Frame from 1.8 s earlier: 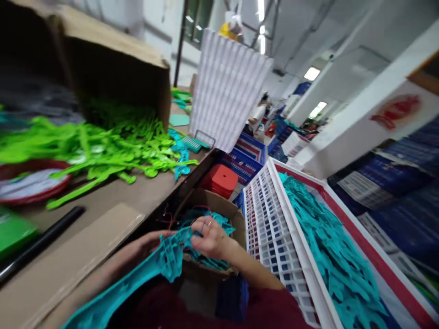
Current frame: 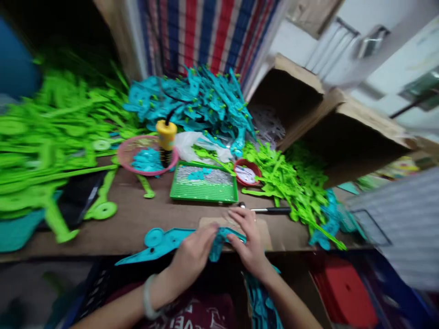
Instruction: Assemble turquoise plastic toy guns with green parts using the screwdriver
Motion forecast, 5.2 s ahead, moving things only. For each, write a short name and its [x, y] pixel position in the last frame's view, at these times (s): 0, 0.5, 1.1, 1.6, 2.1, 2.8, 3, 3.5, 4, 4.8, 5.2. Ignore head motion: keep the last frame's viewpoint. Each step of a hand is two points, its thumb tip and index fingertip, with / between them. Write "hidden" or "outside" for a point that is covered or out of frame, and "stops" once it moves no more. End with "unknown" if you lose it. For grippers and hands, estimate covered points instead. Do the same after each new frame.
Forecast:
turquoise bow-shaped toy body: [217, 242] [204, 238] [219, 248] stops
green arm with hollow round end: hidden [15, 166] [132, 211] [170, 197] [184, 223] [183, 223] [182, 222] [190, 229] [194, 227] [203, 229] [204, 231]
left hand: [215, 237]/[223, 230] [42, 163]/[43, 164] [101, 199]/[106, 207] [183, 207]/[192, 203] [182, 246]/[191, 230] [178, 233]/[187, 227] [179, 233]/[186, 232] [191, 232]/[193, 239] [194, 233]/[196, 238] [203, 238]/[206, 229] [205, 241]/[206, 239]
right hand: [234, 228]/[233, 212] [220, 210]/[217, 205] [196, 202]/[192, 203] [210, 206]/[207, 205] [185, 236]/[192, 240] [181, 233]/[186, 242] [179, 235]/[184, 241] [209, 238]/[198, 234] [200, 237]/[199, 241] [202, 237]/[204, 240] [202, 240]/[205, 243]

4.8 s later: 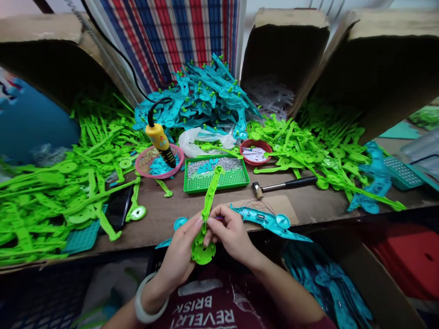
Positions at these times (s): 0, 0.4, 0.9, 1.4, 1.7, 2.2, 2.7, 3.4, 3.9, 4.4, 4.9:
green arm with hollow round end: [206, 210] [207, 212] [191, 198] [167, 188] [169, 188] [164, 177] [174, 190] [188, 215] [192, 200] [195, 204] [192, 209]
left hand: [206, 217]/[213, 211] [208, 220]/[214, 219] [193, 210]/[197, 210] [168, 194]/[174, 192] [169, 194]/[178, 190] [159, 193]/[163, 175] [176, 193]/[187, 191] [194, 211]/[206, 201] [193, 201]/[204, 194] [195, 211]/[204, 203] [191, 215]/[202, 208]
right hand: [204, 217]/[210, 220] [206, 220]/[211, 223] [211, 217]/[215, 208] [213, 196]/[212, 202] [202, 211]/[193, 195] [192, 211]/[196, 196] [177, 236]/[166, 229] [197, 193]/[198, 200] [195, 194]/[199, 199] [197, 200]/[198, 203] [195, 205]/[195, 205]

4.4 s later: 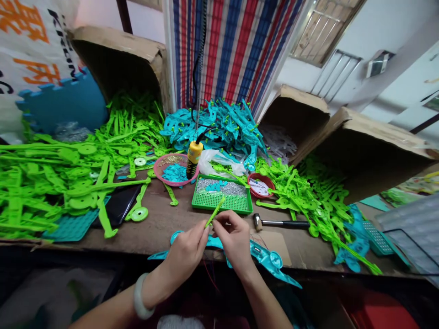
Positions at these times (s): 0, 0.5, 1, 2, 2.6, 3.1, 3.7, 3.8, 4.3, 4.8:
green arm with hollow round end: [209, 223] [206, 227] [205, 228] [149, 203] [158, 219] [160, 227] [162, 226] stops
left hand: [208, 230]/[214, 223] [204, 232]/[211, 228] [206, 234]/[201, 252] [151, 195]/[158, 200] [163, 214]/[159, 221] [166, 222]/[165, 228] [164, 234]/[171, 227] [162, 236]/[171, 227] [158, 240]/[172, 231] [157, 247]/[172, 237]
right hand: [214, 220]/[214, 222] [211, 224]/[210, 224] [212, 225]/[211, 227] [184, 219]/[187, 203] [205, 227]/[201, 232] [207, 228]/[204, 231] [171, 244]/[169, 238] [175, 246]/[171, 242] [169, 254]/[168, 242] [183, 237]/[182, 238]

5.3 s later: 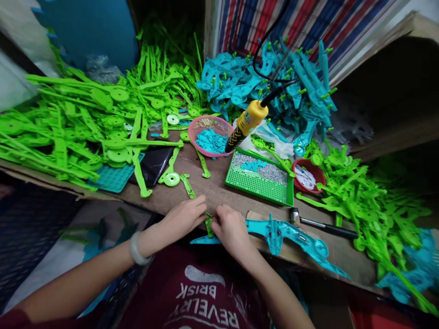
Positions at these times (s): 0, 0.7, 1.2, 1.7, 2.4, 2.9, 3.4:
turquoise bow-shaped toy body: [273, 233] [273, 233] [273, 230] [282, 235] [284, 238] [280, 245] [277, 243]
green arm with hollow round end: [197, 201] [202, 202] [203, 202] [206, 206] [209, 206] stops
left hand: [205, 212]/[201, 217] [206, 213]/[209, 216] [216, 223]/[212, 217] [222, 222]/[226, 221] [225, 231]/[232, 223] [234, 237]/[238, 234] [235, 238]/[238, 235]
right hand: [217, 219]/[216, 221] [225, 230]/[220, 225] [232, 224]/[228, 217] [236, 218]/[229, 220] [241, 227]/[233, 221] [250, 222]/[247, 224] [246, 225]/[245, 226]

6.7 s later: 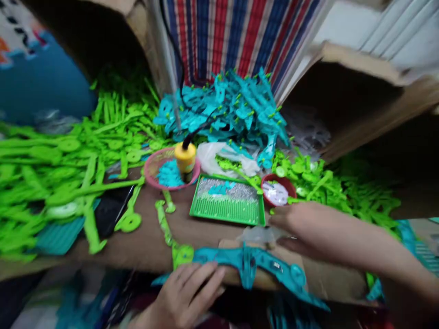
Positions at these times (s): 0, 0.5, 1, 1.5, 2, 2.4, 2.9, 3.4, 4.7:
turquoise bow-shaped toy body: [247, 262] [241, 254] stops
green arm with hollow round end: [169, 238] [169, 238] [169, 238] [169, 238] [165, 243] [165, 238] [168, 234] [171, 236] [180, 230]
clear plastic blade insert: [261, 235] [185, 271] [197, 233] [159, 251] [162, 238] [157, 239] [159, 237] [165, 238] [167, 226]
left hand: [216, 283]/[226, 270] [175, 252]/[180, 248] [177, 306]/[185, 305] [158, 273]/[167, 265] [164, 246]/[165, 236] [159, 244]/[156, 241] [161, 241]/[153, 237] [157, 225]/[159, 209] [170, 129]/[166, 125]
right hand: [265, 242]/[270, 241] [178, 227]/[180, 227] [215, 271]/[208, 255] [179, 302]/[164, 292] [168, 286]/[177, 245] [168, 284]/[175, 247] [172, 277]/[169, 255] [178, 274]/[172, 252] unknown

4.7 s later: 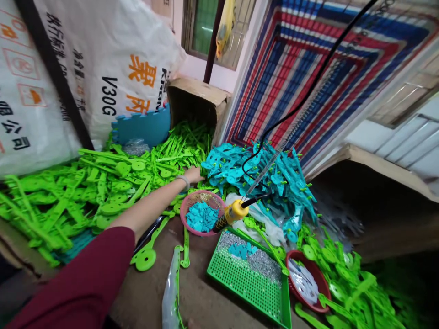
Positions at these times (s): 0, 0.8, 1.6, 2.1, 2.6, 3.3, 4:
green arm cover with disc end: hidden outside [140, 307] [167, 296] [169, 288] [167, 291] [165, 285]
left hand: [204, 178]/[201, 174] outside/[15, 317] [160, 299]/[169, 284] outside/[153, 305] outside/[164, 313] outside/[164, 312] outside

